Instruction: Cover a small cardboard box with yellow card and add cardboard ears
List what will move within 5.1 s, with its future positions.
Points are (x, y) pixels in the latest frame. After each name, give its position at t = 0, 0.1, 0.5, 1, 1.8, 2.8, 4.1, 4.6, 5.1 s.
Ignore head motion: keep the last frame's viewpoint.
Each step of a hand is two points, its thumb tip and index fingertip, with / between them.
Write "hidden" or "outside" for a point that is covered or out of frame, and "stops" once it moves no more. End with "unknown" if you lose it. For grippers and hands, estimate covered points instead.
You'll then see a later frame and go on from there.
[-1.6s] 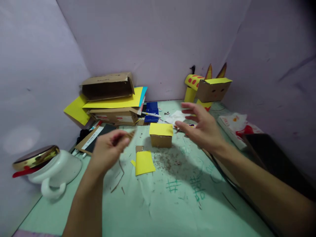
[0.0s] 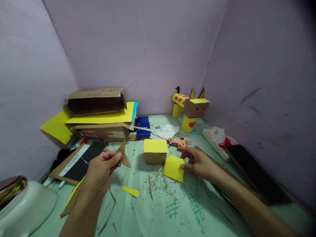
small cardboard box: (155, 155) (155, 155) (155, 155) (155, 155) (155, 155) (157, 125) stops
yellow card cover: (156, 146) (156, 146) (156, 146) (156, 146) (156, 146) (157, 118) stops
yellow card offcut: (174, 168) (175, 168) (181, 178) (134, 156) (68, 162) stops
triangular cardboard ear: (121, 149) (124, 148) (132, 161) (126, 157) (118, 150) (122, 150) (151, 160) (154, 162) (159, 163)
triangular cardboard ear: (125, 161) (127, 161) (131, 174) (129, 168) (127, 159) (127, 160) (160, 161) (157, 161) (158, 164)
left hand: (124, 155)/(119, 155) (127, 156)/(122, 155) (131, 164)/(130, 169) (130, 172)/(132, 166) (119, 154)/(120, 153) (124, 153)/(119, 152) (155, 165)/(150, 165) (158, 165)/(155, 171) (158, 164)/(156, 171)
right hand: (181, 165)/(176, 151) (179, 165)/(176, 155) (180, 168)/(184, 173) (123, 154)/(130, 154) (165, 153)/(172, 137) (158, 122)/(160, 112) (161, 162)/(165, 162) (158, 166)/(159, 165) (159, 166)/(160, 164)

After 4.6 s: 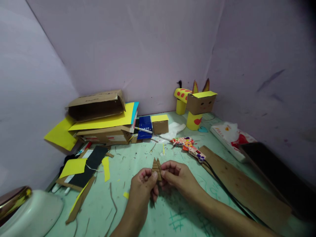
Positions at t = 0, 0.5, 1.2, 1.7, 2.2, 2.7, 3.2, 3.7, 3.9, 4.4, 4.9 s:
triangular cardboard ear: (155, 167) (160, 169) (160, 169) (159, 168) (159, 167) (160, 167) (158, 170) (157, 164) (157, 152) (151, 112) (153, 114)
triangular cardboard ear: (159, 166) (160, 169) (161, 169) (160, 168) (160, 167) (160, 167) (158, 170) (161, 165) (167, 148) (165, 109) (164, 113)
left hand: (159, 171)/(157, 177) (158, 170)/(157, 177) (160, 173)/(159, 185) (161, 171)/(158, 185) (163, 173)/(159, 182) (156, 169)/(158, 181) (159, 173)/(157, 178) (161, 168)/(159, 172) (159, 154)/(156, 156) (149, 111)/(147, 111) (153, 113)/(151, 113)
right hand: (158, 172)/(160, 171) (159, 172)/(161, 169) (161, 173)/(162, 167) (160, 171)/(162, 169) (159, 169)/(162, 171) (161, 170)/(163, 172) (159, 174)/(160, 177) (160, 170)/(160, 171) (166, 150)/(168, 151) (167, 109)/(167, 108) (165, 115)/(165, 115)

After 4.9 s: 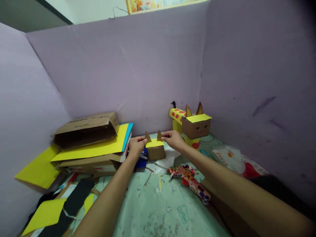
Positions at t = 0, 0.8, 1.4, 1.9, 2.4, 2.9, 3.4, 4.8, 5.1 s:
small cardboard box: (156, 152) (156, 152) (156, 152) (156, 152) (154, 154) outside outside outside outside
yellow card cover: (155, 144) (155, 144) (155, 144) (155, 144) (153, 146) (151, 230) (150, 233) outside (153, 229)
triangular cardboard ear: (148, 138) (148, 138) (145, 154) (136, 197) stops
triangular cardboard ear: (159, 136) (159, 136) (156, 155) (157, 216) stops
left hand: (147, 137)/(146, 136) (147, 138)/(146, 137) (142, 157)/(144, 155) (134, 191)/(135, 185) (130, 219)/(130, 214) outside/(152, 223) outside outside/(131, 231) outside/(137, 196)
right hand: (161, 139)/(160, 138) (162, 139)/(160, 138) (159, 160)/(157, 157) (157, 160)/(161, 143) (155, 159)/(154, 139) outside/(147, 220) outside outside/(151, 208) outside/(154, 197)

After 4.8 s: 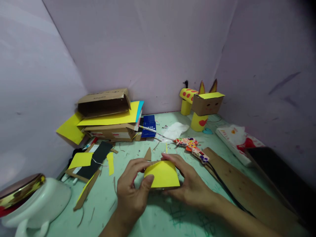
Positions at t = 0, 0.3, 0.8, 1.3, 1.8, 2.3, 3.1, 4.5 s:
small cardboard box: (162, 181) (163, 177) (166, 171) (166, 170) (167, 170) (163, 177) (159, 186) (163, 171)
yellow card cover: (162, 175) (163, 169) (172, 188) (170, 192) (169, 188) (171, 197) (175, 209) (178, 152)
left hand: (151, 176)/(150, 163) (167, 187)/(150, 151) (154, 187)/(162, 164) (152, 185)/(167, 174) (154, 185)/(162, 163) (160, 192)/(161, 164) (156, 200)/(164, 171) (168, 184)/(152, 159)
right hand: (163, 191)/(163, 155) (165, 187)/(164, 151) (176, 172)/(171, 174) (178, 180)/(178, 187) (182, 179)/(176, 187) (184, 183)/(179, 193) (193, 202)/(183, 207) (179, 161)/(182, 164)

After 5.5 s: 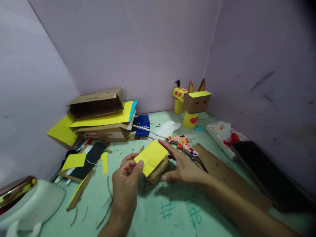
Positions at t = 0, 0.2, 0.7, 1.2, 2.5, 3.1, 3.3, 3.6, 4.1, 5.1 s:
small cardboard box: (157, 170) (158, 171) (158, 172) (157, 173) (154, 171) (153, 171) stops
yellow card cover: (151, 157) (152, 158) (154, 162) (155, 164) (153, 163) (153, 163) stops
left hand: (143, 159)/(142, 169) (144, 159)/(141, 170) (146, 162)/(142, 172) (144, 165)/(138, 160) (150, 176)/(154, 164) (137, 176)/(148, 169) (136, 175)/(148, 171) (134, 177)/(146, 176) (137, 174)/(145, 175) (142, 171)/(144, 170)
right hand: (161, 180)/(158, 140) (159, 179)/(154, 145) (162, 162)/(155, 146) (161, 155)/(156, 147) (160, 174)/(152, 161) (160, 171)/(152, 161) (161, 170)/(152, 161) (160, 171)/(151, 162) (159, 173)/(151, 163) (161, 167)/(151, 163)

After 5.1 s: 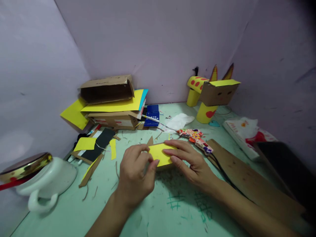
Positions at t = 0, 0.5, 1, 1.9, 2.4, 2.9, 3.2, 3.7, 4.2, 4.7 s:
small cardboard box: (162, 163) (166, 162) (167, 161) (165, 160) (162, 161) (167, 160) (166, 158) (162, 156) (164, 157) (160, 152)
yellow card cover: (162, 155) (166, 154) (167, 154) (165, 153) (162, 153) (169, 154) (167, 152) (161, 149) (164, 151) (148, 144)
left hand: (153, 160)/(155, 159) (153, 164)/(165, 157) (156, 167)/(165, 158) (148, 156)/(151, 143) (159, 164)/(159, 145) (162, 165)/(169, 149) (160, 165)/(168, 149) (157, 163)/(163, 149) (158, 162)/(165, 149) (149, 157)/(148, 142)
right hand: (173, 158)/(162, 153) (172, 151)/(168, 138) (174, 145)/(169, 136) (175, 162)/(175, 162) (172, 163)/(168, 158) (173, 162)/(169, 160) (173, 160)/(169, 158) (172, 165)/(174, 153) (174, 163)/(176, 154) (196, 130)/(194, 128)

